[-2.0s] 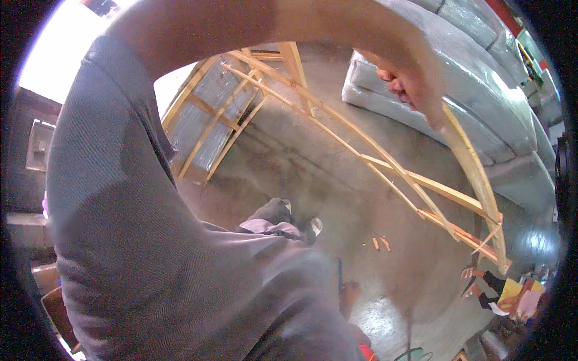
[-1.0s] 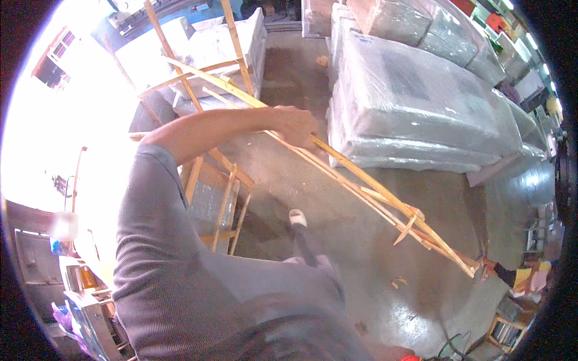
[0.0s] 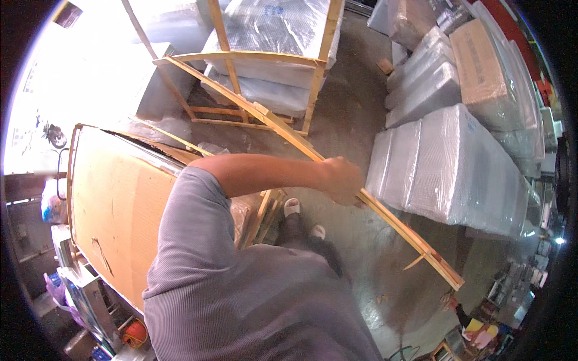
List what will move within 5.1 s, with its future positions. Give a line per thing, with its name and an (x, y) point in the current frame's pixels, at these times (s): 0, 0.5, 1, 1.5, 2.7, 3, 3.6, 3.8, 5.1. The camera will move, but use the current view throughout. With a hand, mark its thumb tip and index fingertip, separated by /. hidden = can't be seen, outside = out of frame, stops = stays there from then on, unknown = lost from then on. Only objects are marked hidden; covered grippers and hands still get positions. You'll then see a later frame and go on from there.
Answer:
flat wooden slatted crate panel: (312, 155) (309, 161) (288, 147) (278, 121) (304, 128) stops
wooden crate frame with a long protruding slat: (265, 212) (265, 212) (265, 212) (265, 212) (265, 212) (265, 212) (231, 320) (240, 320) (286, 290)
blue crowbar: hidden hidden hidden hidden (379, 266) (358, 279) outside outside (289, 337)
left hand: (363, 209)/(346, 193) (327, 165)/(306, 148) (268, 131)/(254, 120) (268, 91)/(261, 81) (236, 336)/(233, 332) (281, 340)/(279, 336) (222, 332)/(210, 331) (229, 333)/(224, 331) (303, 325)/(300, 325)
right hand: (367, 308)/(366, 309) (364, 314)/(363, 316) (353, 325)/(352, 327) (355, 324)/(354, 326) (386, 275)/(390, 275) (367, 281)/(374, 280) outside outside (303, 336)/(312, 334)

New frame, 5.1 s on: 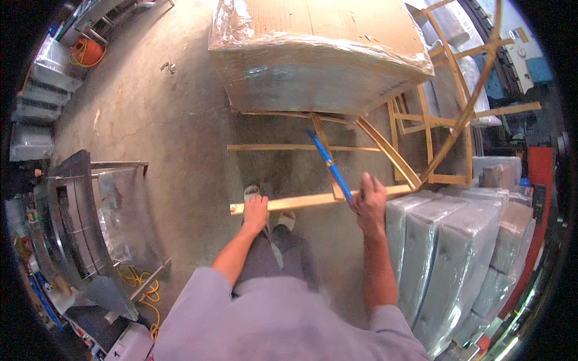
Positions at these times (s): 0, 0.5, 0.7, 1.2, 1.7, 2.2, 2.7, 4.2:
wooden crate frame with a long protruding slat: (327, 152) (311, 142) (309, 137) (311, 137) (290, 142) (305, 136) (309, 144) (296, 130)
blue crowbar: (330, 164) (273, 121) (274, 123) (266, 121) (267, 115) (265, 119) (268, 118) (251, 121)
left hand: (264, 209)/(264, 203) (269, 213)/(269, 210) (272, 210)/(272, 207) (273, 217)/(272, 215) (273, 218)/(272, 215) (275, 211)/(274, 207) (273, 222)/(272, 220) (291, 201)/(288, 194)
right hand: (361, 177)/(363, 189) (286, 122)/(287, 133) (287, 124)/(287, 136) (267, 132)/(268, 142) (270, 101)/(274, 110) (273, 110)/(275, 120) (277, 115)/(277, 127) (272, 112)/(272, 123)

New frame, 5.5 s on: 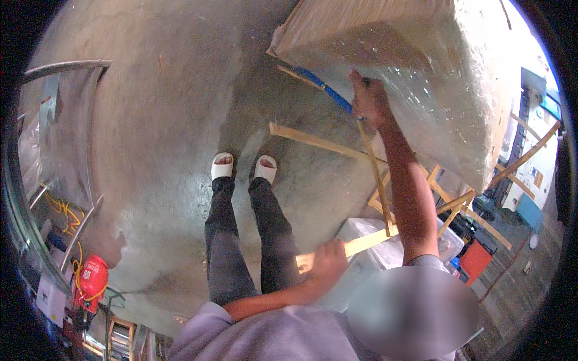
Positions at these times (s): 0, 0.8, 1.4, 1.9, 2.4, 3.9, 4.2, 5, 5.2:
wooden crate frame with a long protruding slat: (372, 161) (372, 171) (358, 169) (367, 173) (375, 168) (367, 174) stops
blue crowbar: (324, 88) (331, 119) (328, 126) (345, 111) (346, 112) (344, 107) (347, 106) (323, 117) (319, 110)
left hand: (338, 251)/(338, 246) (307, 255)/(309, 249) (270, 246)/(273, 237) (297, 256)/(299, 245) (309, 255)/(314, 243) (290, 259)/(294, 248) (291, 256)/(294, 249) (310, 258)/(312, 248) (316, 259)/(319, 246)
right hand: (348, 74)/(355, 95) (367, 137)/(357, 151) (350, 146)/(342, 154) (373, 97)/(368, 114) (368, 103)/(363, 115) (365, 121)/(368, 120) (369, 112)/(372, 116) (339, 137)/(344, 142) (331, 123)/(335, 130)

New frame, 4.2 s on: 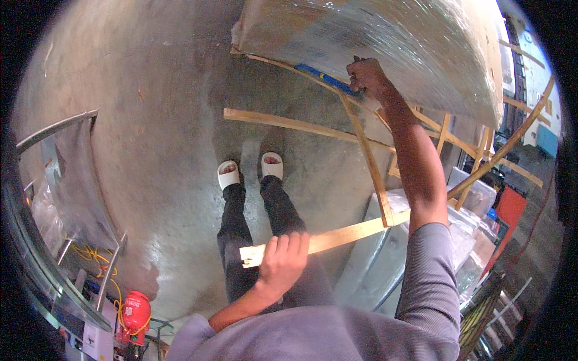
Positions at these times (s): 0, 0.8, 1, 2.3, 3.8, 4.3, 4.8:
wooden crate frame with a long protruding slat: (363, 142) (362, 142) (363, 138) (352, 140) (366, 144) (331, 132) (314, 141)
blue crowbar: (322, 76) (295, 93) (290, 88) (278, 99) (312, 106) (297, 109) (287, 94)
left hand: (298, 247)/(299, 238) (323, 245)/(322, 233) (329, 245)/(329, 229) (308, 249)/(306, 239) (281, 238)/(282, 229) (271, 228)/(272, 220) (315, 242)/(314, 235)
right hand: (347, 75)/(352, 78) (319, 108)/(326, 111) (306, 97)/(313, 102) (282, 116)/(286, 123) (332, 123)/(338, 127) (317, 137)/(321, 142) (304, 88)/(309, 90)

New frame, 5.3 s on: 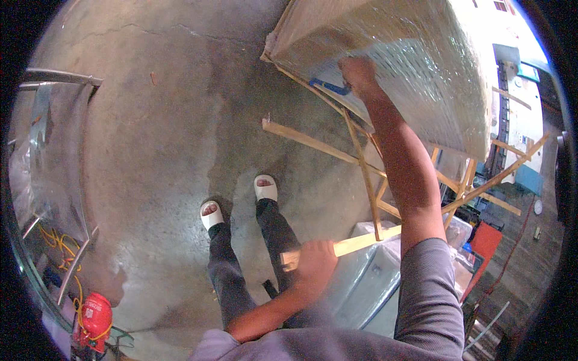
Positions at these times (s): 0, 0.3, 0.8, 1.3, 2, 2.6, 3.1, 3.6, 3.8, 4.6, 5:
wooden crate frame with a long protruding slat: (361, 162) (359, 157) (361, 160) (364, 164) (348, 166) (345, 165) (357, 161) (353, 167) (354, 169) (354, 172) (351, 173)
blue crowbar: (327, 86) (308, 98) (310, 119) (321, 116) (340, 100) (351, 114) (305, 110) (329, 94) (336, 90) (303, 117) (335, 105)
left hand: (328, 254)/(326, 251) (323, 254)/(321, 250) (318, 258)/(316, 252) (285, 250)/(287, 242) (263, 253)/(268, 243) (259, 252)/(265, 242) (284, 261)/(287, 250) (271, 258)/(275, 248) (271, 260)/(275, 249) (287, 264)/(288, 258) (278, 265)/(282, 255)
right hand: (338, 65)/(341, 71) (322, 68)/(316, 80) (331, 134)/(325, 145) (348, 128)/(346, 139) (376, 90)/(384, 101) (385, 126)/(389, 130) (302, 127)/(298, 136) (349, 85)/(348, 87) (363, 77)/(369, 81) (304, 134)/(304, 140) (362, 114)/(369, 116)

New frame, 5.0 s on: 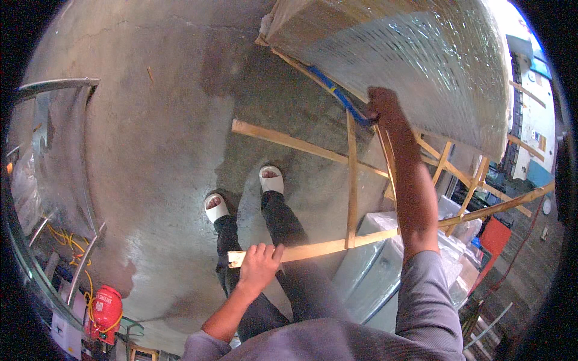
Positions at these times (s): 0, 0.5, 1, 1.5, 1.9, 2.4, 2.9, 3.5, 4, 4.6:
wooden crate frame with a long protruding slat: (352, 162) (347, 163) (360, 175) (392, 228) (385, 228) (407, 209) (456, 208) (459, 225) (423, 189) (432, 195)
blue crowbar: (335, 89) (331, 95) (385, 195) (398, 325) (398, 331) (375, 298) (369, 280) (383, 281) (358, 287) (346, 295)
left hand: (274, 258)/(278, 247) (271, 259)/(274, 249) (263, 255)/(269, 245) (279, 264)/(286, 251) (308, 265)/(312, 253) (377, 224)/(387, 209) (477, 187)/(485, 173) (477, 214)/(497, 206) (425, 186)/(428, 179) (435, 197)/(431, 184)
right hand: (365, 99)/(372, 101) (348, 99)/(353, 102) (401, 234)/(408, 239) (385, 345)/(387, 348) (385, 344)/(385, 349) (369, 309)/(370, 313) (364, 293)/(364, 297) (383, 285)/(380, 289) (360, 291)/(357, 294) (348, 303)/(343, 304)

